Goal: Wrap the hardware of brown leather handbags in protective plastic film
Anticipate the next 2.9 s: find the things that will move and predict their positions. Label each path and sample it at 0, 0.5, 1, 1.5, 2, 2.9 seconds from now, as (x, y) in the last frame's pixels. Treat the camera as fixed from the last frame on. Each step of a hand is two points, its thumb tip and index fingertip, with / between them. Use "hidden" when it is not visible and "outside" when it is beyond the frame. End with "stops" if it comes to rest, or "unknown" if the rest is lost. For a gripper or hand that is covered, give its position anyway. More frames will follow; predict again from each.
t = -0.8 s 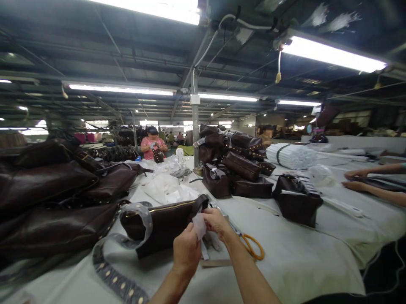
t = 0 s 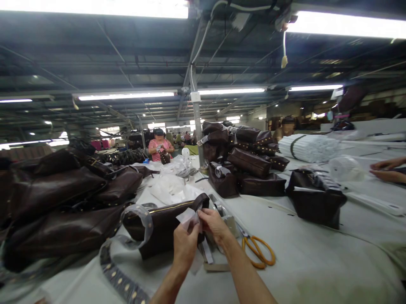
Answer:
piece of translucent plastic film: (190, 226) (205, 243) (190, 224) (187, 217) (187, 219) (183, 223)
left hand: (199, 224)/(199, 224) (197, 238)/(205, 233) (200, 218)/(198, 232) (199, 217)/(199, 226) (197, 214)/(199, 225) (192, 214)/(201, 221)

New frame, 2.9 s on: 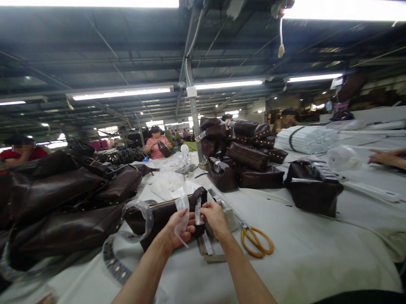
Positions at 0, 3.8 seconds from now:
piece of translucent plastic film: (182, 218) (196, 247)
left hand: (191, 209)/(199, 215) (203, 223)/(202, 239)

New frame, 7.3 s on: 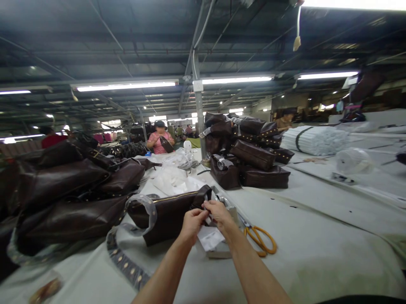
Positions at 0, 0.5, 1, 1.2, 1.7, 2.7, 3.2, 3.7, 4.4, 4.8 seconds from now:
piece of translucent plastic film: (209, 237) (206, 245) (194, 263) (182, 266) (174, 265) (170, 293) (168, 282) (150, 288) (159, 256) (166, 235)
left hand: (211, 212)/(207, 217) (206, 221)/(206, 222) (202, 235)/(203, 241) (189, 233)/(190, 239) (173, 231)/(178, 236) (174, 252)/(181, 260) (165, 266)/(169, 275) (156, 263)/(157, 270) (164, 239)/(164, 244) (170, 230)/(173, 232)

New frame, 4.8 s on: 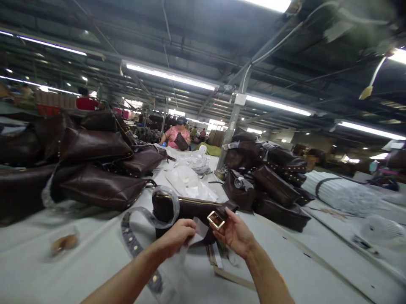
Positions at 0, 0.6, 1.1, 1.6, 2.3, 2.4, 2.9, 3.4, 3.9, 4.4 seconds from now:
piece of translucent plastic film: (193, 236) (191, 246) (192, 245) (200, 236) (200, 238) (198, 239) (199, 241) (203, 241) (204, 240) (205, 238)
left hand: (199, 233)/(198, 235) (203, 232)/(200, 234) (201, 234)/(198, 234) (219, 222)/(214, 224) (211, 227)/(204, 226) (211, 227)/(205, 227) (215, 226)/(207, 227) (218, 228)/(214, 232) (220, 222)/(215, 226) (220, 218)/(215, 225)
right hand: (221, 210)/(213, 214) (218, 213)/(214, 215) (213, 218)/(216, 215) (213, 215)/(217, 209) (225, 207)/(221, 209) (224, 208)/(221, 211) (224, 213)/(224, 217) (225, 213)/(226, 216) (223, 214)/(226, 218) (224, 214)/(224, 214)

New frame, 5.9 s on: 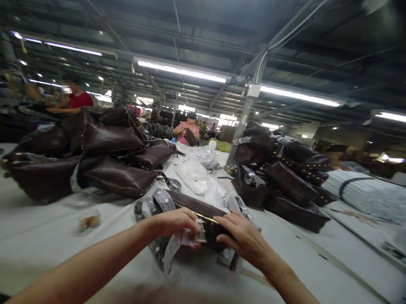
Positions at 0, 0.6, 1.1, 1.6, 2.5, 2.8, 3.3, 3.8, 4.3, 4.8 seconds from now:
brown leather handbag with gold buckle and studded strap: (197, 220) (201, 219) (204, 222) (203, 225) (205, 223) (206, 222) stops
piece of translucent plastic film: (181, 241) (187, 235) (195, 227) (197, 226) (201, 223) (201, 221) (198, 219) (202, 221) (204, 223) (206, 226)
left hand: (200, 234)/(203, 236) (210, 224)/(209, 235) (215, 213)/(219, 225) (216, 213)/(227, 215) (220, 212)/(216, 211) (221, 210)/(217, 209) (223, 208)/(220, 209) (217, 218)/(219, 224) (221, 215)/(222, 224) (227, 213)/(226, 228)
right hand: (217, 238)/(211, 222) (222, 240)/(216, 218) (227, 233)/(220, 215) (231, 228)/(223, 217) (231, 224)/(224, 216) (230, 223)/(223, 210) (228, 223)/(221, 209) (227, 224)/(221, 210) (234, 225)/(228, 210) (234, 228)/(229, 215)

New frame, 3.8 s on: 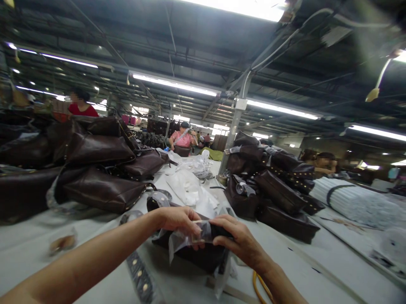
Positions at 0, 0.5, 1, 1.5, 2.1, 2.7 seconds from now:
piece of translucent plastic film: (187, 238) (189, 240) (191, 243) (197, 240) (193, 237) (194, 242)
left hand: (202, 234)/(205, 240) (206, 230)/(208, 240) (213, 227)/(212, 244) (220, 229)/(219, 240) (213, 227)/(207, 235) (213, 229)/(207, 233)
right hand: (213, 240)/(208, 224) (221, 241)/(215, 223) (221, 245)/(216, 230) (220, 242)/(215, 221) (219, 240)/(221, 231) (219, 248)/(223, 240)

